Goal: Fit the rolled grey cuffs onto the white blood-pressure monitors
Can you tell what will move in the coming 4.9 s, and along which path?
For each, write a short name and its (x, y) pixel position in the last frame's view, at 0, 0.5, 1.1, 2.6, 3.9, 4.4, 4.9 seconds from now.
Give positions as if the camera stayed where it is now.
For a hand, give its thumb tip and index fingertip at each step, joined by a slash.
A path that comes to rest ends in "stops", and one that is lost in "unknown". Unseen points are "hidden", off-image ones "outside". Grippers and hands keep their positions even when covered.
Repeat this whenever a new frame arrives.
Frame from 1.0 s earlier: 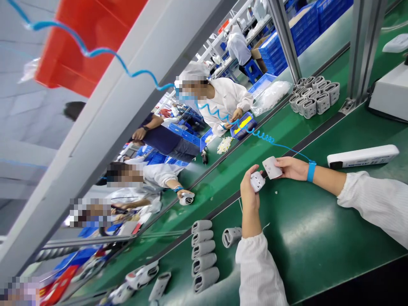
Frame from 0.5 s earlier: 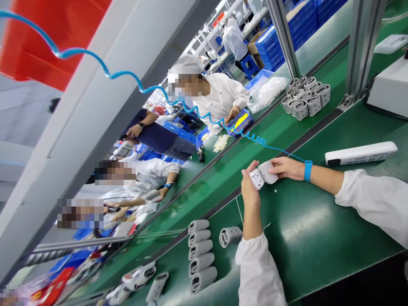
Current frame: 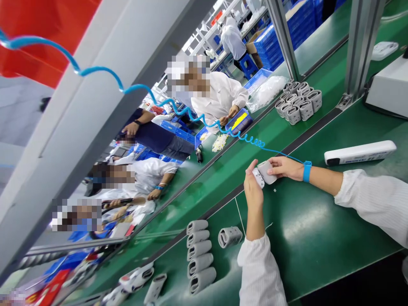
white blood-pressure monitor: (258, 177) (254, 176) (245, 177) hidden (256, 118) (223, 148) (223, 148)
rolled grey cuff: (267, 172) (262, 171) hidden hidden (255, 113) (219, 139) (219, 139)
bunch of rolled grey cuffs: (298, 102) (298, 102) (298, 102) (298, 102) (298, 102) (216, 163) (231, 163)
left hand: (246, 169)/(256, 161) (245, 169)/(246, 160) (256, 167)/(255, 166) (271, 175)/(270, 166) (270, 171)/(266, 161) (252, 168)/(237, 162) (250, 166)/(235, 161)
right hand: (265, 175)/(264, 168) (262, 176)/(260, 165) (268, 173)/(246, 170) (272, 173)/(260, 166) (270, 106)/(269, 99) (245, 143)/(249, 138) (251, 143)/(252, 135)

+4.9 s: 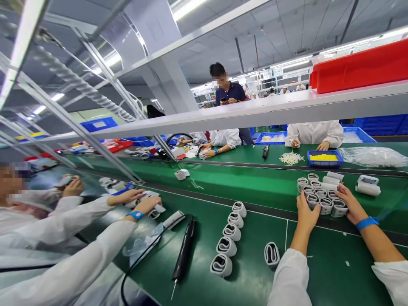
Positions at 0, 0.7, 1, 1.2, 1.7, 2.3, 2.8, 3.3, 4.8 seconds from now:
bunch of rolled grey cuffs: (322, 196) (328, 214) (333, 253) (338, 274) (338, 274) (331, 266) (279, 254) (266, 253) (266, 253)
rolled grey cuff: (272, 254) (272, 254) (272, 254) (272, 254) (274, 256) (301, 295) (249, 289) (238, 305) hidden
white blood-pressure monitor: outside outside outside outside outside outside outside outside (322, 207)
left hand: (318, 207)/(303, 190) (332, 230)/(309, 206) (329, 278)/(305, 246) (312, 291)/(299, 260) (281, 261)/(274, 238) (305, 300)/(283, 262) (252, 292)/(238, 272) outside/(226, 290) unknown
right hand: (332, 189)/(333, 181) (348, 213)/(342, 198) (356, 255)/(343, 228) (363, 275)/(345, 242) (353, 262)/(346, 231) (348, 261)/(339, 235) (303, 264)/(298, 240) outside/(291, 271) (312, 204)/(314, 194)

